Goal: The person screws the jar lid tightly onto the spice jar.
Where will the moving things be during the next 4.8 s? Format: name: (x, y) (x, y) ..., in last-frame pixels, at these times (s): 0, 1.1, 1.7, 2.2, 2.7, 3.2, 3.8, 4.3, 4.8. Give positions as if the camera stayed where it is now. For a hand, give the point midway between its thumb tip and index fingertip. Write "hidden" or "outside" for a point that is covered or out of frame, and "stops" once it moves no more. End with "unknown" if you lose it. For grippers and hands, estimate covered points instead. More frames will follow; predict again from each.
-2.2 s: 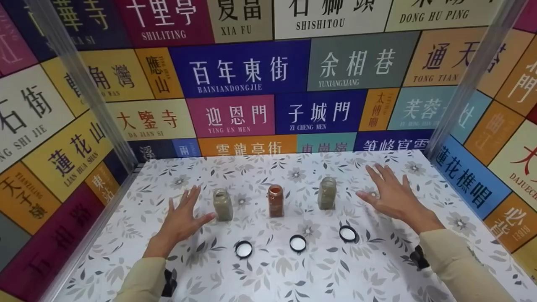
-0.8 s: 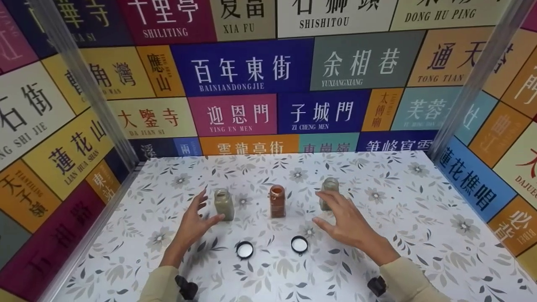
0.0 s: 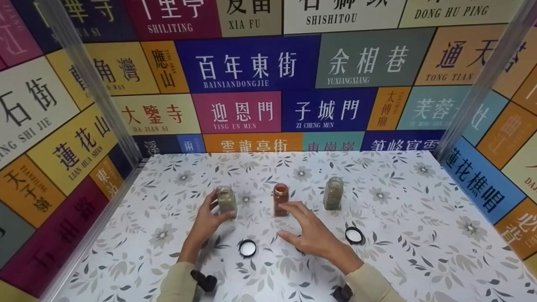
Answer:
black jar lid with white liner: (247, 247) (247, 247) (247, 247) (247, 247) (244, 245) (243, 238) (240, 224) (236, 214) (232, 205)
right hand: (283, 214) (251, 237) (248, 243) (248, 247) (248, 243) (247, 238) (242, 220) (238, 213) (235, 203)

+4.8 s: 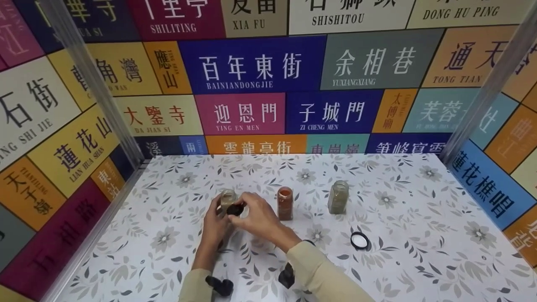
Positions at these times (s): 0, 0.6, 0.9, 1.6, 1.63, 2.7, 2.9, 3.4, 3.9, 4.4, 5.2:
black jar lid with white liner: (235, 209) (231, 197) (229, 192) (227, 189) (227, 189) (227, 194) stops
right hand: (238, 207) (234, 195) (232, 192) (232, 188) (232, 188) (232, 192) (232, 193) (232, 193) (230, 187) stops

